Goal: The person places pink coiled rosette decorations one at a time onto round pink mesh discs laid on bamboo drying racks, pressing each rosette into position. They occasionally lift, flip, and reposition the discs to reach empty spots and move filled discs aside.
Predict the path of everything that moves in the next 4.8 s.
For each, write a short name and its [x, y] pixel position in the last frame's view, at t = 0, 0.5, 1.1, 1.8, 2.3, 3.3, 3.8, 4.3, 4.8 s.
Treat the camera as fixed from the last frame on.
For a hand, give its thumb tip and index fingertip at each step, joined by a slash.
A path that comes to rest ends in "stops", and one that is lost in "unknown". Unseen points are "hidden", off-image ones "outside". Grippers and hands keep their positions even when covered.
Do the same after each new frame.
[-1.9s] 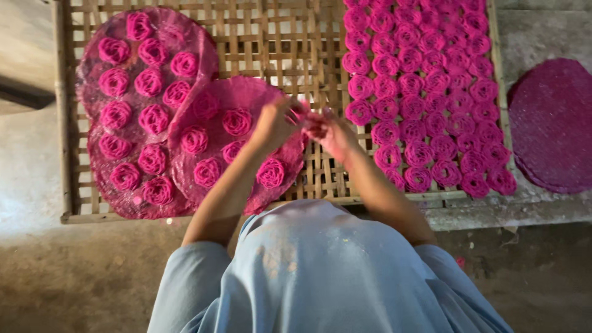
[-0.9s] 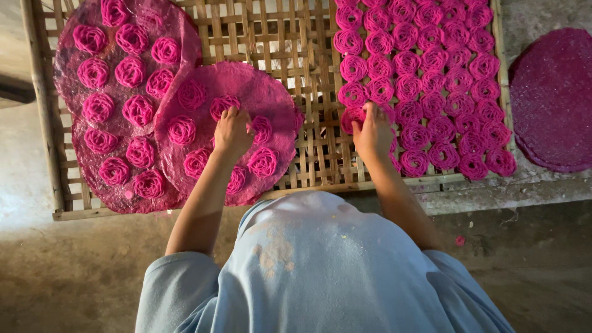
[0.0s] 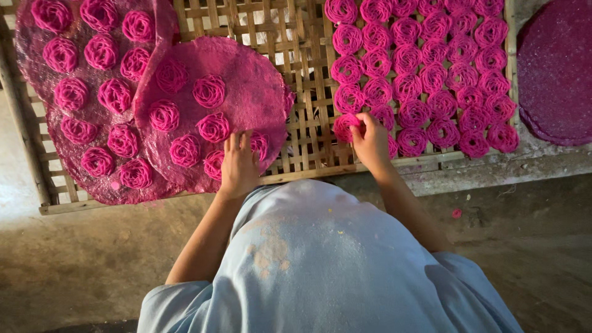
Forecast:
round pink mesh disc: [213, 113] [213, 113] [213, 113] [213, 113] [213, 113] [160, 28] [150, 24] stops
round pink mesh disc: [94, 48] [94, 48] [94, 48] [94, 48] [56, 29] [52, 9] stops
pink coiled rosette: [256, 146] [256, 146] [336, 160] [350, 145] [350, 145] hidden hidden hidden hidden
pink coiled rosette: [209, 91] [209, 91] [209, 91] [209, 91] [209, 91] [209, 91] [209, 91] [179, 12] outside
left hand: [255, 151]/[247, 127] [248, 146]/[242, 138] [320, 176]/[322, 161] [150, 126]/[119, 114] [127, 115]/[116, 109] [79, 7]/outside [153, 15]/outside [166, 6]/outside [179, 14]/outside
right hand: [351, 127]/[356, 119] [356, 128]/[364, 116] [340, 155]/[335, 149] [260, 127]/[257, 117] [164, 83]/[153, 73] outside outside [196, 1]/outside outside

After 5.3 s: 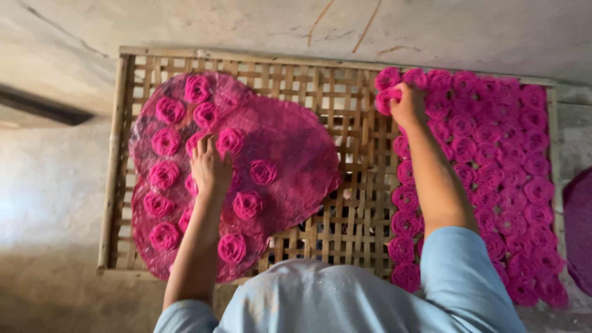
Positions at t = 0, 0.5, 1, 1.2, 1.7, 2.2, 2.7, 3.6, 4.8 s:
round pink mesh disc: [270, 165] [270, 165] [265, 161] [268, 161] [277, 160] [258, 161] stops
pink coiled rosette: [229, 142] [232, 138] hidden hidden hidden [368, 122] [380, 122] stops
pink coiled rosette: [263, 172] [263, 172] [263, 172] [263, 172] [263, 172] [263, 172] [263, 172] [259, 170] [377, 145]
left hand: [228, 152]/[216, 135] [224, 134]/[213, 128] [269, 145]/[260, 129] [281, 159]/[273, 138] [246, 154]/[233, 130] [220, 144]/[208, 124] [250, 169]/[250, 150] [255, 170]/[254, 163] [212, 177]/[193, 159]
right hand: [389, 94]/[393, 84] [331, 119]/[331, 112] [276, 128]/[267, 134] [299, 129]/[295, 125] [270, 148]/[274, 140] [373, 106]/[371, 104] [387, 113]/[392, 102] [385, 138]/[391, 134] [379, 148]/[391, 129]

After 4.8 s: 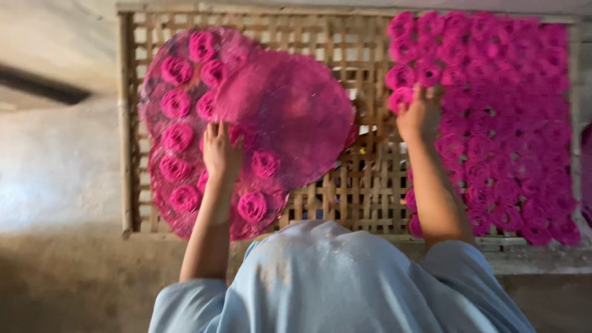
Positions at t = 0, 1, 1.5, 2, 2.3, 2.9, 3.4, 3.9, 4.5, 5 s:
round pink mesh disc: [284, 118] [286, 122] [275, 121] [280, 119] [300, 116] [284, 113] [274, 123] [316, 118] outside outside
pink coiled rosette: [241, 137] [286, 139] [398, 123] [396, 129] [396, 129] [396, 129] [396, 129] hidden hidden hidden
pink coiled rosette: [265, 164] [265, 164] [265, 164] [299, 161] [319, 159] [362, 155] [391, 149] [383, 147] stops
left hand: [240, 138]/[221, 121] [231, 137]/[229, 138] [230, 157]/[220, 153] [255, 166]/[255, 159] [280, 165]/[283, 151] [252, 161]/[256, 153] [239, 165]/[239, 157] [326, 182]/[325, 163] [337, 183]/[338, 170] [315, 149]/[313, 136]
right hand: [401, 103]/[415, 82] [305, 133]/[302, 131] [410, 117]/[411, 113] [345, 140]/[345, 131] [302, 162]/[299, 157] [379, 152]/[373, 150] [394, 151]/[404, 142] [338, 169]/[344, 148] outside outside

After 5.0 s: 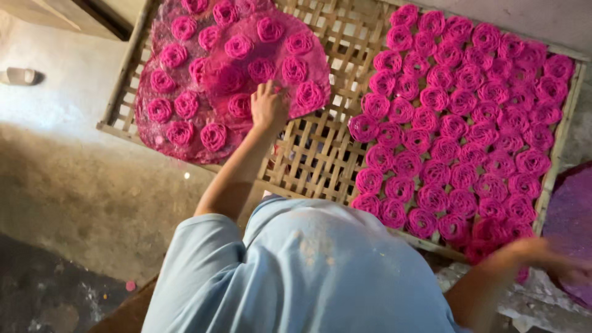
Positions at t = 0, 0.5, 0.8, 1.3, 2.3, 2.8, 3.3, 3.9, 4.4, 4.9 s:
pink coiled rosette: [310, 95] [295, 85] [338, 122] [337, 154] [331, 154] [331, 154] [331, 154] hidden hidden hidden
pink coiled rosette: hidden [259, 94] [259, 94] [262, 103] [319, 174] [319, 176] [319, 176] hidden hidden hidden
pink coiled rosette: [240, 105] [240, 105] [240, 105] [240, 105] [232, 111] [249, 133] [315, 209] hidden hidden hidden
pink coiled rosette: [294, 69] [294, 69] [294, 69] [294, 69] [294, 69] [294, 69] [294, 69] [294, 69] [282, 71] [353, 6]
left hand: [288, 99]/[290, 86] [303, 89]/[300, 76] [311, 126]/[314, 96] [252, 101]/[259, 83] [218, 109]/[222, 90] [245, 131]/[250, 128] [253, 159]/[259, 141] [181, 82]/[176, 62] [177, 71]/[173, 56] [253, 39]/[254, 19]
right hand: outside [342, 125]/[344, 116] [341, 119]/[341, 116] [339, 152]/[345, 145] [317, 177]/[327, 157] [301, 176]/[299, 170] [308, 208]/[316, 194] [260, 107]/[262, 96] [274, 60]/[275, 61] outside

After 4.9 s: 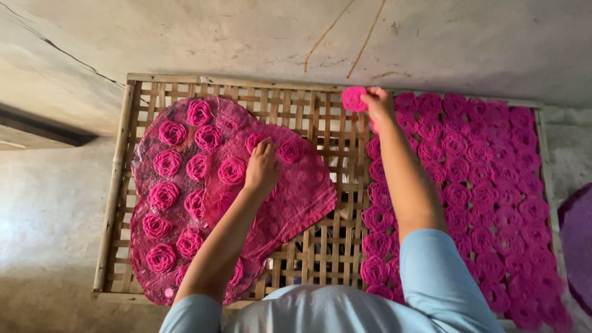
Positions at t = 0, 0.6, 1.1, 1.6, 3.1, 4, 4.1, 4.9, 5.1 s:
round pink mesh disc: [270, 188] [270, 188] [270, 188] [270, 188] [270, 188] [266, 180] [269, 181] [255, 191] [256, 190]
pink coiled rosette: [290, 151] [289, 146] [349, 122] [356, 116] stops
pink coiled rosette: [256, 143] [256, 143] [256, 143] [262, 143] [352, 134] stops
pink coiled rosette: [264, 187] [264, 187] [264, 187] [264, 187] [309, 190] [352, 156] stops
pink coiled rosette: [232, 171] [232, 171] [232, 171] [232, 171] [232, 171] hidden hidden [350, 178] [345, 181]
left hand: [277, 159]/[275, 142] [292, 151]/[289, 137] [263, 148]/[245, 131] [253, 143]/[236, 119] [291, 202]/[282, 192] [221, 180]/[222, 175] [225, 181]/[225, 175] [195, 210]/[191, 204] [201, 211]/[202, 209]
right hand: [357, 89]/[361, 83] [326, 124]/[329, 121] [342, 119]/[341, 107] [355, 115]/[355, 97] [309, 188]/[304, 184] [260, 179]/[267, 164] [244, 179]/[250, 165] [348, 174]/[355, 171] [339, 178]/[351, 169]

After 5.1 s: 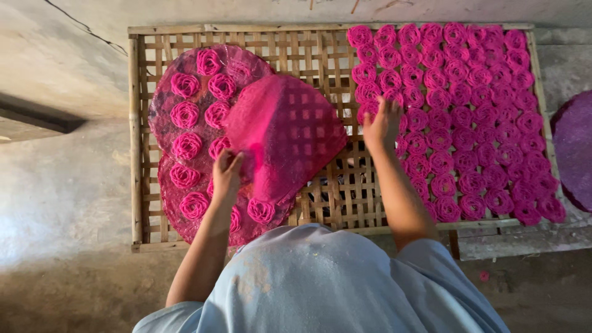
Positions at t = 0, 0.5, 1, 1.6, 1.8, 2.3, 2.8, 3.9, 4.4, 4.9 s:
round pink mesh disc: [282, 136] [290, 128] [280, 138] [317, 136] [391, 113] outside hidden hidden hidden hidden
round pink mesh disc: [209, 104] [209, 104] [209, 104] [209, 104] [209, 104] [209, 104] [209, 104] [160, 99] stops
pink coiled rosette: hidden [325, 147] [366, 138] [363, 136] stops
pink coiled rosette: hidden hidden hidden hidden hidden hidden hidden [233, 148] [237, 147] [258, 172]
left hand: [242, 151]/[243, 150] [259, 149]/[261, 141] [240, 151]/[239, 150] [325, 171]/[328, 146] [331, 167]/[331, 143] [305, 175]/[300, 162] [202, 171]/[187, 166] [208, 148]/[209, 136] [230, 139]/[232, 128] [260, 177]/[256, 158]
right hand: [365, 108]/[377, 96] [341, 141]/[337, 136] [371, 135]/[378, 125] [337, 136]/[339, 131] [459, 123]/[453, 123] outside [503, 135]/[517, 129] [266, 182]/[264, 176] [270, 186]/[267, 181] [266, 157]/[260, 158]

